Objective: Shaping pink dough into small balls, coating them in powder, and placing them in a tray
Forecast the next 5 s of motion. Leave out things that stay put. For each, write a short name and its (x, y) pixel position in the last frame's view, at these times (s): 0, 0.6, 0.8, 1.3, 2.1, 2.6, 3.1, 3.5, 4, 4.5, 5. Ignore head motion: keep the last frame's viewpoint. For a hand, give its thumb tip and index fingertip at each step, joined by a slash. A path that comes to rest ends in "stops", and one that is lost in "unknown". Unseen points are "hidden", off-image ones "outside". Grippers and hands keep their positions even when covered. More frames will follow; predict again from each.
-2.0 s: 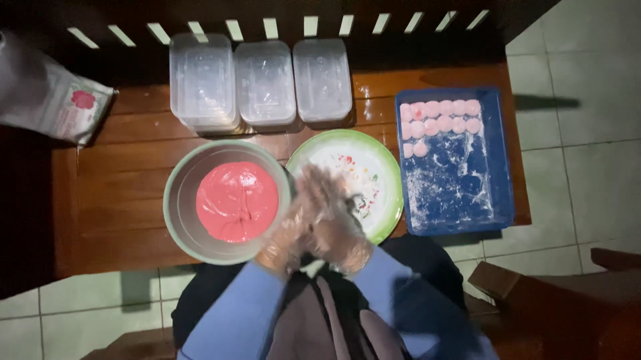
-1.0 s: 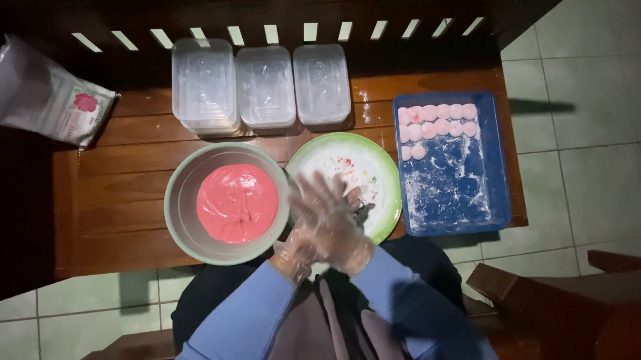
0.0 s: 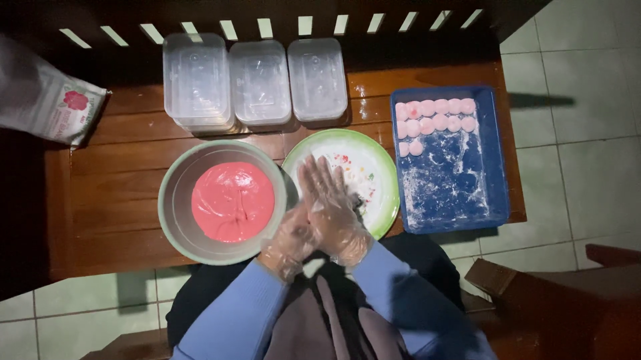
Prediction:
small pink dough ball: hidden hidden (291, 213) (280, 208) (263, 199) (286, 192) (293, 195) (298, 198) (359, 193) (343, 215) (337, 219)
left hand: (304, 212)/(311, 184) (238, 173)/(273, 147) (273, 177)/(297, 161) (234, 170)/(269, 147) (217, 173)/(257, 144) (260, 171)/(286, 152) (256, 189)/(283, 161) (269, 180)/(291, 160) (253, 173)/(272, 161) (259, 177)/(276, 167) (262, 182)/(276, 171)
right hand: (290, 236)/(300, 168) (267, 293)/(249, 218) (279, 250)/(275, 188) (267, 264)/(262, 195) (266, 272)/(264, 204) (276, 238)/(292, 175) (266, 270)/(261, 211) (288, 210)/(289, 181) (361, 193)/(354, 179) (360, 212)/(349, 196) (344, 226)/(341, 222)

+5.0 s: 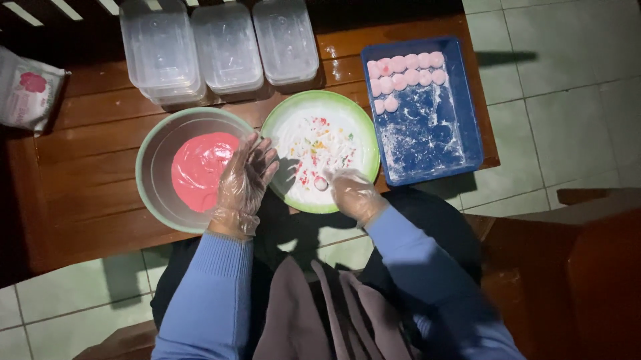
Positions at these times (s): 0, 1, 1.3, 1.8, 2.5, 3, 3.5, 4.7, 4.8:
small pink dough ball: (322, 183) (311, 172) (308, 169) (318, 165) (323, 161) (324, 154) (324, 145) (327, 162) (323, 160)
left hand: (242, 143)/(255, 134) (233, 144)/(245, 138) (230, 145)/(243, 137) (231, 145)/(244, 137) (235, 143)/(246, 136) stops
right hand: (329, 188)/(326, 185) (301, 194)/(293, 179) (303, 172)/(306, 169) (323, 173)/(324, 170) (315, 168)/(322, 161) (329, 150)/(323, 144) (325, 140)/(322, 132) (331, 164)/(324, 158) (324, 169)/(318, 162)

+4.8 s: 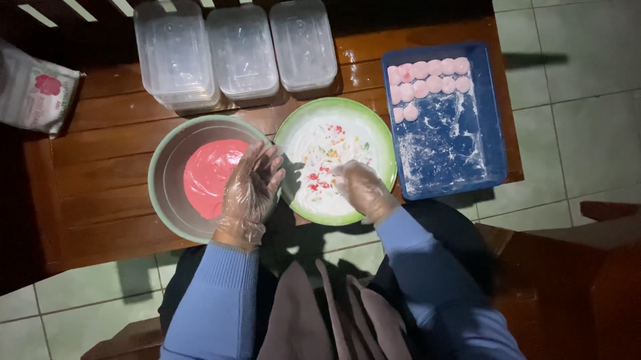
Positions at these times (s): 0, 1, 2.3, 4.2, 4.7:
small pink dough ball: (339, 171) (342, 166) (436, 107) (408, 123) (408, 123)
left hand: (252, 151)/(263, 144) (256, 151)/(267, 142) (260, 142)/(270, 140) (173, 210)/(154, 196) (183, 222)/(178, 215)
right hand: (339, 181)/(333, 173) (330, 171)/(332, 157) (442, 114)/(428, 102) (231, 196)/(241, 192) (227, 199)/(231, 197)

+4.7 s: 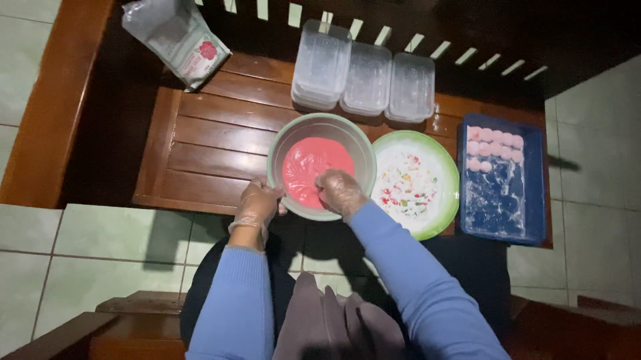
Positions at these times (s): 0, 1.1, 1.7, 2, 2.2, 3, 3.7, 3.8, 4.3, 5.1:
stretchy piece of pink dough: hidden hidden (342, 185) (355, 176) (362, 169) (344, 176) (342, 179) (335, 180) (325, 172) (336, 175)
left hand: (289, 190)/(279, 185) (285, 189)/(280, 181) (283, 186)/(277, 180) (285, 187)/(277, 181) (284, 187)/(277, 181) (333, 183)/(326, 176) (339, 187)/(330, 175) (334, 188)/(326, 175) (330, 178)/(323, 164) (336, 183)/(328, 175)
right hand: (315, 187)/(316, 186) (331, 192)/(327, 176) (339, 189)/(338, 182) (349, 182)/(348, 173) (354, 178)/(352, 168) (345, 185)/(351, 170) (332, 185)/(340, 166) (330, 188)/(336, 172) (334, 180)/(334, 172) (333, 182)/(336, 168)

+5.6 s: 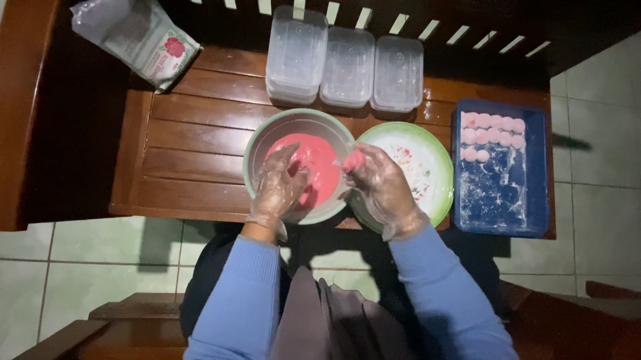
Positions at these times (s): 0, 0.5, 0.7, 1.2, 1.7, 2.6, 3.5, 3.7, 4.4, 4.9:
stretchy piece of pink dough: (353, 160) (378, 171) (395, 165) (388, 169) (398, 163) (408, 203) (422, 260) (436, 264) (437, 258) (437, 255)
left hand: (307, 169)/(301, 149) (375, 172)/(370, 165) (392, 157)/(397, 158) (392, 173)/(395, 171) (395, 169)/(398, 169) (411, 200)/(418, 185) (423, 265)/(409, 249) (430, 271)/(429, 259) (416, 243)/(416, 242) (402, 242)/(401, 252)
right hand: (353, 168)/(354, 148) (382, 189)/(387, 157) (392, 171)/(397, 162) (423, 161)/(421, 134) (399, 174)/(397, 149) (396, 214)/(392, 194) (435, 281)/(434, 258) (436, 288)/(438, 245) (465, 255)/(460, 239) (476, 238)/(477, 225)

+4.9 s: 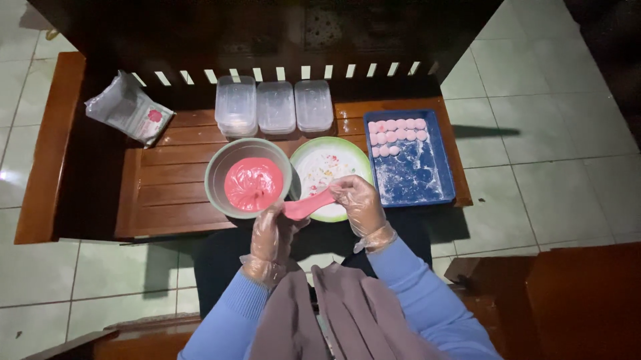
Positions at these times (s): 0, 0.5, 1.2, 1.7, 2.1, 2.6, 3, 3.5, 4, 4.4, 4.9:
stretchy piece of pink dough: (309, 205) (303, 200) (317, 205) (309, 196) (313, 198) (317, 196) (319, 197) (309, 208) (313, 201) (315, 200) (321, 205)
left hand: (284, 200)/(287, 208) (307, 205)/(305, 203) (321, 208)/(317, 195) (312, 201)/(308, 190) (311, 201)/(306, 194) (292, 196)/(292, 196) (313, 206)/(315, 199) (319, 214)/(313, 202) (303, 204)/(302, 200) (291, 202)/(297, 200) (316, 206)/(318, 210)
right hand: (327, 188)/(332, 181) (312, 204)/(311, 190) (316, 208)/(316, 186) (313, 199)/(314, 183) (315, 198)/(318, 185) (343, 182)/(342, 169) (315, 194)/(324, 192) (320, 197)/(313, 199) (323, 193)/(323, 185) (337, 184)/(340, 183) (310, 204)/(314, 199)

